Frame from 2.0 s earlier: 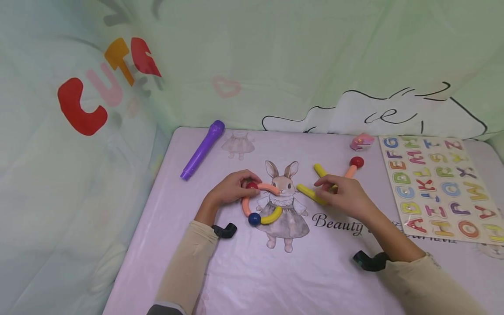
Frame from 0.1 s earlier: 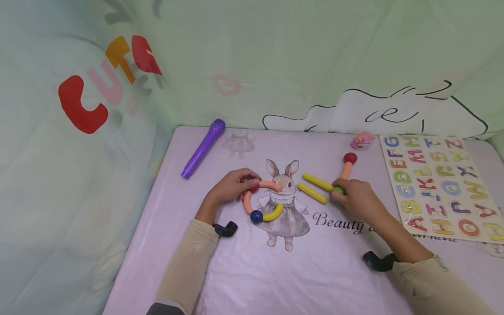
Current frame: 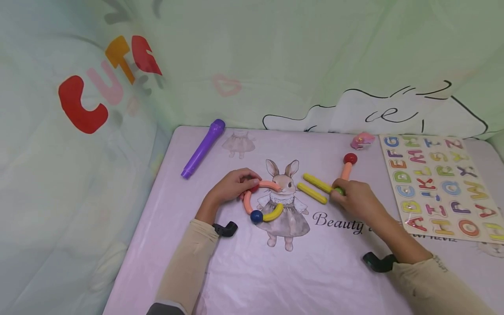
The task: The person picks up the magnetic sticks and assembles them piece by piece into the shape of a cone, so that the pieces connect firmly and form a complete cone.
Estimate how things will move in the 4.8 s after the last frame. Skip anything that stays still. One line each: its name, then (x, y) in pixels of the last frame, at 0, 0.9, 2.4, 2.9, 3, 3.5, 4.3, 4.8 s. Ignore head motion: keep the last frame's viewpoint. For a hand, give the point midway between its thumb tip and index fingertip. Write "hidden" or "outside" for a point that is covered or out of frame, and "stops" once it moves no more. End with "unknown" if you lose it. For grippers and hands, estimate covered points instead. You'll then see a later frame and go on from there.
green magnetic ball: (338, 191) (344, 192) (349, 192) (349, 190) (347, 190) (317, 190) (286, 194) (284, 194)
straight yellow magnetic stick: (317, 183) (321, 188) (322, 198) stops
red magnetic ball: (350, 158) (347, 160) (359, 163) (340, 159) (338, 159) (347, 160) stops
right hand: (343, 191) (345, 193) (347, 193) (343, 192) (340, 192) (319, 192) (295, 196) (293, 195)

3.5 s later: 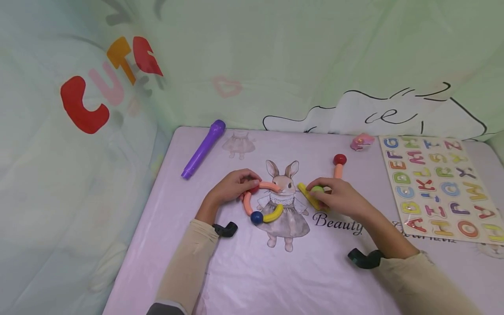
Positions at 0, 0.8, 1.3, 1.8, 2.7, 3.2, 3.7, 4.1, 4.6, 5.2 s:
green magnetic ball: (317, 191) (286, 195) (284, 195) (282, 190) (274, 192) (273, 191) (273, 189) (274, 188) stops
right hand: (319, 193) (295, 197) (293, 196) (291, 190) (290, 196) (290, 214) (297, 202) (298, 196) (294, 191) (293, 190)

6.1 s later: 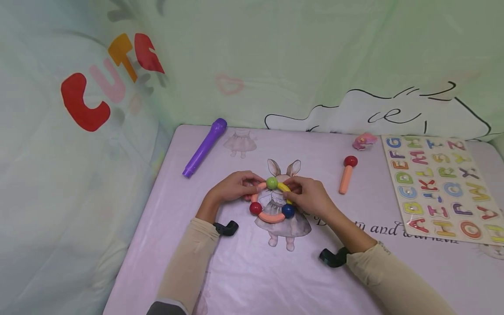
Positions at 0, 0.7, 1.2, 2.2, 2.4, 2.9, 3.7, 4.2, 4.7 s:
straight yellow magnetic stick: (313, 197) (313, 197) (313, 197) (313, 197) (313, 197) (314, 195) (314, 194) (312, 189) (304, 182)
right hand: (295, 190) (295, 190) (296, 190) (307, 185) (313, 182) (320, 183) (317, 184) (316, 177) (310, 171)

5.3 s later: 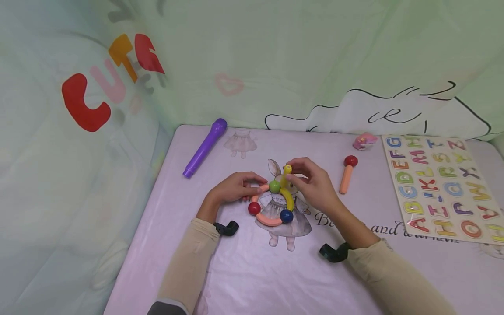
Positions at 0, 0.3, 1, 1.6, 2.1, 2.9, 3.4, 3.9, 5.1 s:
green magnetic ball: (275, 186) (274, 186) (274, 187) (274, 187) (267, 188) (257, 187) (259, 188) stops
straight yellow magnetic stick: (286, 177) (280, 177) (278, 176) (278, 176) (269, 174) (259, 179) stops
straight yellow magnetic stick: hidden hidden hidden hidden hidden hidden hidden (323, 196) (313, 190)
right hand: (298, 171) (293, 172) (290, 175) (297, 197) (298, 196) (299, 195) (306, 184) (325, 188) (321, 180)

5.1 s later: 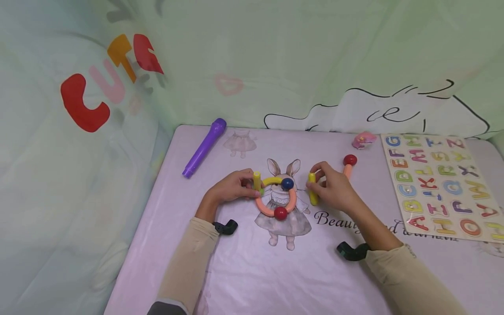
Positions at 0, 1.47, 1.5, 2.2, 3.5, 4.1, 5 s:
straight yellow magnetic stick: (313, 189) (303, 173) (304, 173) (302, 174) (291, 176) stops
right hand: (320, 179) (309, 171) (310, 171) (311, 172) (300, 180) stops

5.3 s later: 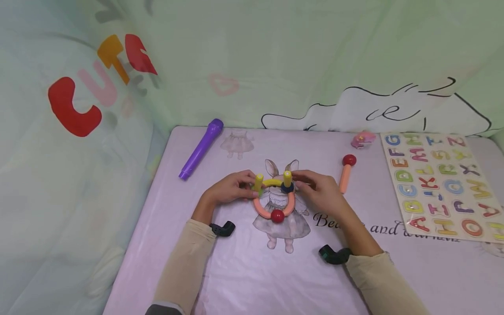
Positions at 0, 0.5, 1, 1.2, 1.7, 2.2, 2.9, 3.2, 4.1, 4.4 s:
straight orange magnetic stick: (345, 179) (345, 179) (344, 181) (348, 182) (355, 186) (357, 186) (357, 187) (359, 188) (342, 189) (328, 188)
red magnetic ball: (349, 160) (349, 160) (350, 160) (347, 160) (341, 165) (343, 166) (338, 168) (333, 168) stops
right hand: (306, 178) (355, 156) (363, 158) (360, 161) (355, 168) (355, 169) (354, 170) (353, 171) (343, 174) (330, 173)

